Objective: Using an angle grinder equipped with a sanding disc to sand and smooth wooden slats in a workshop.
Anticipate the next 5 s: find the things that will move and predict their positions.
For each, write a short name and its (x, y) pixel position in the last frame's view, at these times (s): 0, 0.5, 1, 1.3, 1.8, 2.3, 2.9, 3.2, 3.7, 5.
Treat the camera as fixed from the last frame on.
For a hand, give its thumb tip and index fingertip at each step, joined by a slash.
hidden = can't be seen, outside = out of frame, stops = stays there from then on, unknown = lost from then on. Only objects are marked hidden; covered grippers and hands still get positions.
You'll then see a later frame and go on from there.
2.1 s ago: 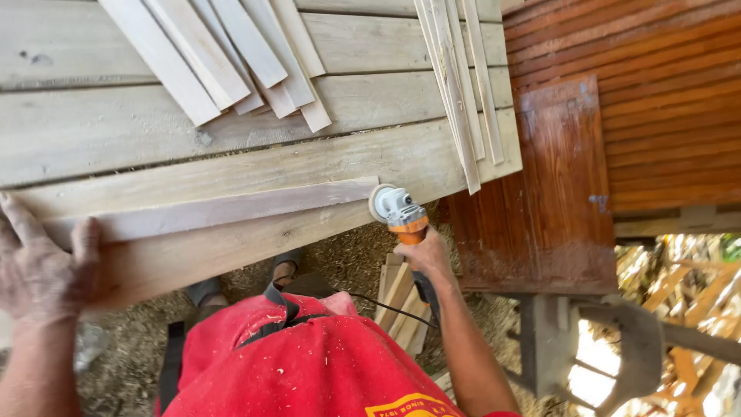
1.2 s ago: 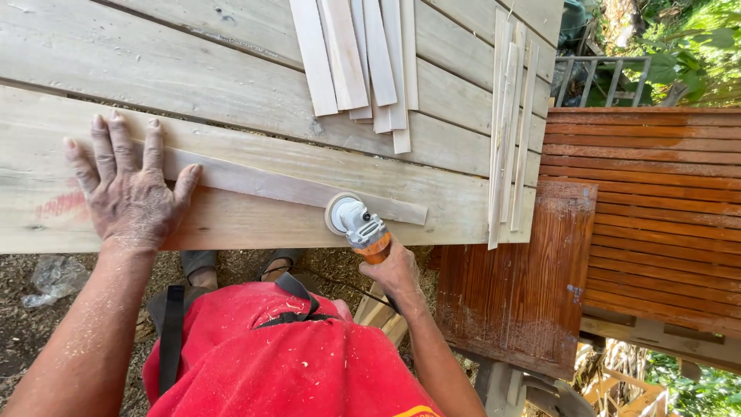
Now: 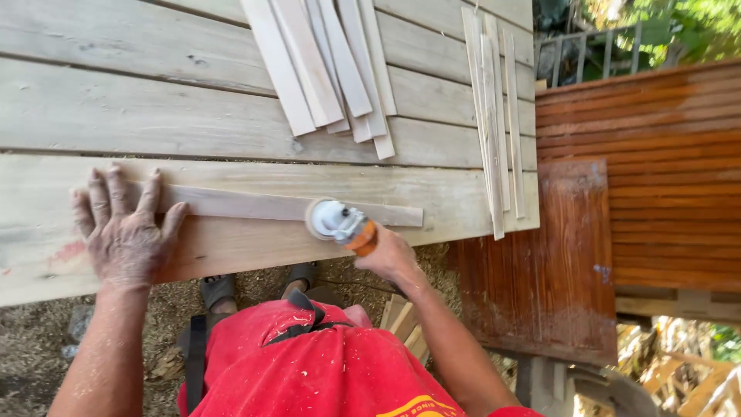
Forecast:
orange angle grinder with sanding disc: (360, 236) (474, 266) (474, 281) (443, 252) (315, 258) (404, 253) (441, 253) (451, 247) (389, 237) (460, 241)
pale wooden slat: (261, 206) (284, 206) (304, 221) (284, 225) (275, 224) (285, 223) (292, 221) (285, 224) (283, 228) (306, 218)
left hand: (179, 210)/(151, 173) (235, 222)/(213, 187) (261, 243)/(236, 210) (208, 221)/(160, 193) (197, 223)/(164, 191) (196, 222)/(165, 190) (207, 215)/(163, 188) (199, 221)/(158, 195) (193, 230)/(163, 199) (226, 213)/(202, 193)
right hand: (356, 264)/(364, 226) (459, 270)/(467, 264) (458, 283)/(465, 277) (430, 265)/(443, 254) (321, 286)/(330, 246) (399, 274)/(409, 247) (430, 269)/(440, 254) (438, 260)/(449, 251) (384, 260)/(394, 232) (449, 262)/(457, 252)

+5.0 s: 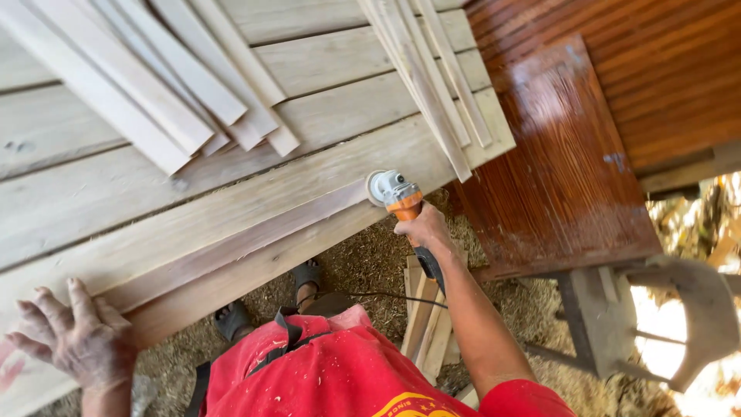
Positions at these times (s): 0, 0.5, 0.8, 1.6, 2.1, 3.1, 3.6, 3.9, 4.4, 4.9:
orange angle grinder with sanding disc: (406, 206) (445, 270) (431, 277) (204, 301) (325, 260) (353, 226) (228, 295) (285, 275) (307, 260) (332, 251)
pale wooden slat: (220, 253) (208, 248) (58, 220) (162, 280) (170, 276) (173, 278) (156, 289) (161, 288) (166, 285) (168, 286)
left hand: (112, 290)/(85, 278) (224, 234)/(210, 243) (3, 215)/outside (72, 313)/outside (97, 314)/outside (91, 318)/outside (88, 321)/outside stops
right hand: (398, 234)/(410, 218) (435, 279)/(430, 270) (414, 281)/(412, 277) (219, 336)/(224, 290) (324, 287)/(333, 251) (349, 252)/(362, 225) (247, 323)/(251, 279) (290, 303)/(298, 269) (311, 288)/(315, 253) (336, 278)/(341, 247)

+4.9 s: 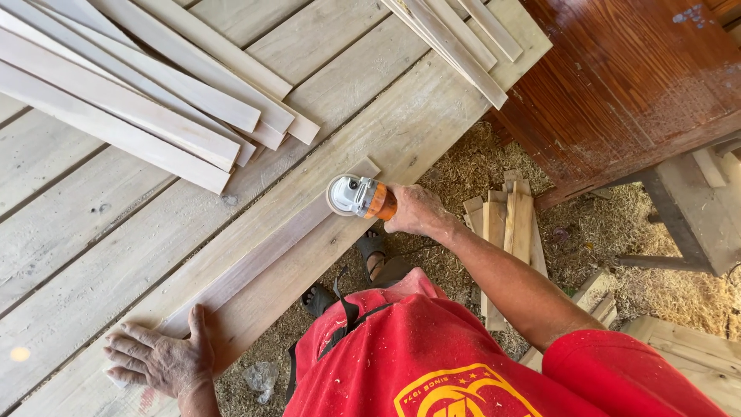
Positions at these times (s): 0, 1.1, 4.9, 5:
orange angle grinder with sanding disc: (381, 202) (365, 213) (423, 158) (415, 162)
pale wooden slat: (249, 266) (252, 260) (223, 75) (223, 75)
pale wooden slat: (457, 50) (457, 50) (241, 262) (245, 266)
left hand: (197, 307)/(118, 326) (179, 309)/(121, 327) (176, 321)/(154, 338) (181, 312)/(143, 339)
right hand: (391, 225)/(389, 196) (371, 238)/(373, 209) (419, 184)/(429, 162) (414, 189)/(425, 167)

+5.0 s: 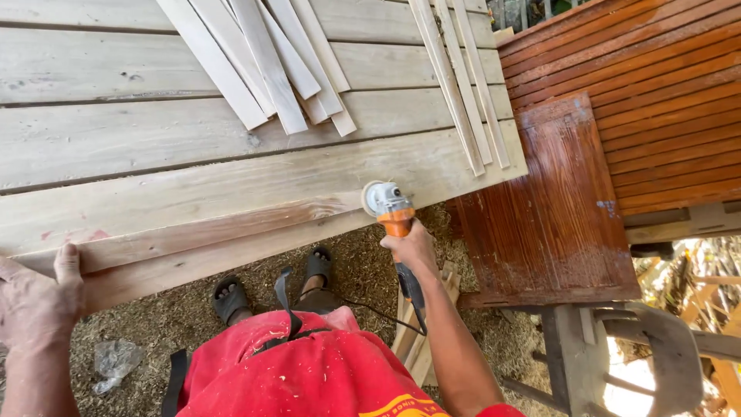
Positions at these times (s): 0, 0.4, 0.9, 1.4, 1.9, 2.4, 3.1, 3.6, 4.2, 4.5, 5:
orange angle grinder with sanding disc: (397, 221) (282, 251) (364, 229) (395, 229) (431, 234) (384, 235) (348, 255) (410, 243) (289, 236) (215, 249) (133, 252)
pale wooden slat: (191, 234) (192, 234) (192, 234) (206, 231) (226, 228) (209, 233) (172, 247) (171, 247) (175, 245) (168, 265) (133, 272)
right hand: (386, 244)/(402, 230) (287, 283)/(297, 238) (360, 256)/(373, 230) (384, 250)/(396, 231) (416, 249)/(426, 242) (378, 261)/(394, 235) (341, 281)/(355, 248) (397, 264)/(413, 247) (288, 260)/(295, 226) (224, 275)/(222, 237) (151, 284)/(146, 240)

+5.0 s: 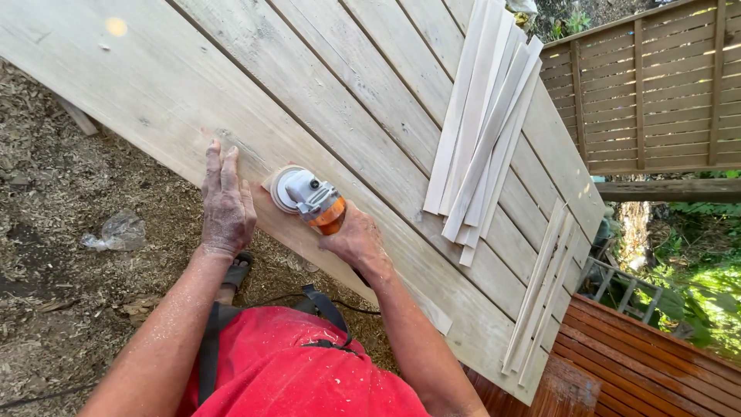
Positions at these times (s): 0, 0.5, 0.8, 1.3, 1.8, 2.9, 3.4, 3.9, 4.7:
orange angle grinder with sanding disc: (328, 214) (364, 250) (408, 279) (458, 344) (449, 352) (328, 272) (348, 284) (398, 321) (451, 348)
pale wooden slat: (342, 237) (345, 235) (336, 229) (328, 225) hidden (407, 262) (400, 259) (395, 264) (381, 261)
left hand: (243, 184)/(234, 149) (271, 178)/(262, 175) (267, 181)/(259, 178) (262, 179)/(255, 171) unknown
right hand: (322, 246)/(336, 213) (363, 275)/(373, 247) (403, 301)/(414, 275) (447, 361)/(461, 345) (437, 363)/(448, 350) (311, 286)/(338, 265) (334, 302)/(355, 278) (390, 347)/(403, 322) (437, 368)/(447, 348)

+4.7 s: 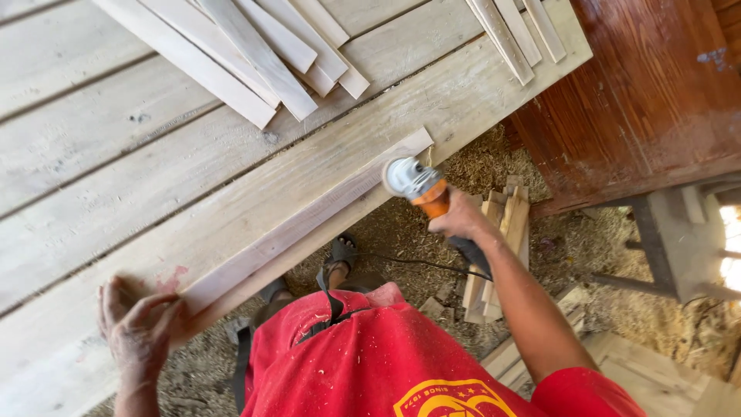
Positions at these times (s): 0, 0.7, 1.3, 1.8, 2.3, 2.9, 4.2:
orange angle grinder with sanding disc: (432, 197) (336, 250) (292, 273) (312, 258) (243, 296) (284, 272) (450, 186)
pale wooden slat: (307, 218) (307, 222) (304, 219) (309, 219) (312, 219) (306, 221) (285, 243)
left hand: (182, 309)/(171, 303) (185, 320)/(175, 309) (178, 321)/(166, 309) (173, 322)/(168, 307) (132, 341)/(112, 286) (175, 321)/(165, 310) (254, 294)/(233, 266)
right hand: (433, 229)/(432, 197) (342, 280)/(347, 247) (303, 305)/(303, 261) (311, 289)/(321, 250) (247, 325)/(257, 284) (297, 306)/(296, 264) (442, 210)/(454, 194)

